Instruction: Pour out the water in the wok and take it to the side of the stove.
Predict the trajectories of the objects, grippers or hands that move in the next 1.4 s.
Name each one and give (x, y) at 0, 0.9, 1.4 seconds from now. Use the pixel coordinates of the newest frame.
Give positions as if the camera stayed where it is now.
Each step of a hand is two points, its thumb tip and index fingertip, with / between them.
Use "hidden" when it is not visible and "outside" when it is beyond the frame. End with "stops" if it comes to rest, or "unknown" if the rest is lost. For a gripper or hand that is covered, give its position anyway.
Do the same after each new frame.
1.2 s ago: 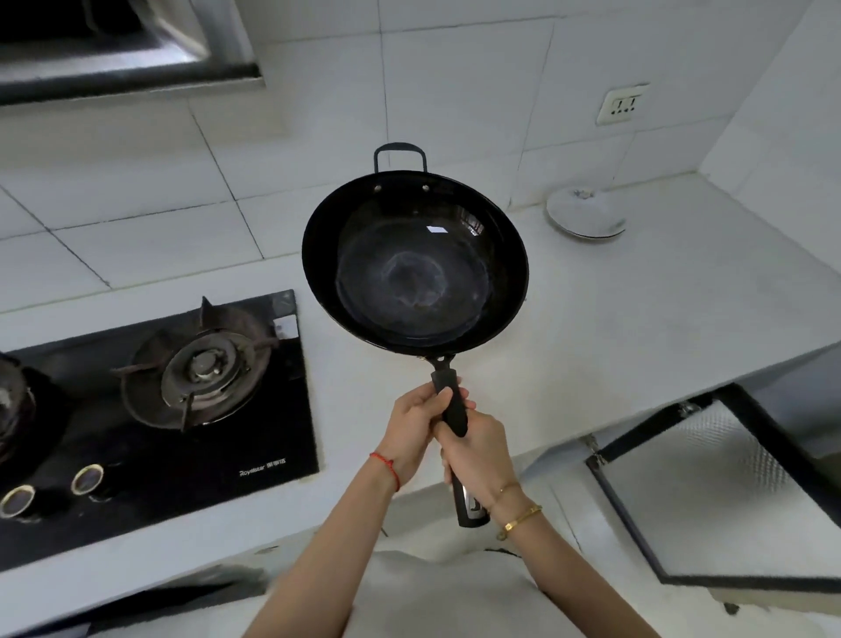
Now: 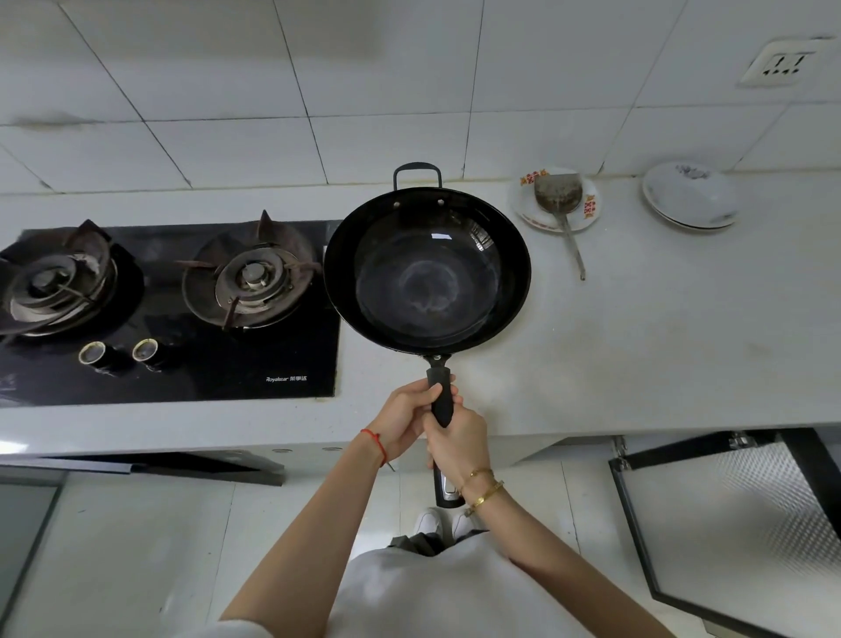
left hand: (444, 389)/(456, 382) (435, 393)/(450, 386) (433, 394)/(445, 397)
right hand: (430, 412)/(431, 425) (421, 410)/(420, 432) (415, 414)/(427, 442)

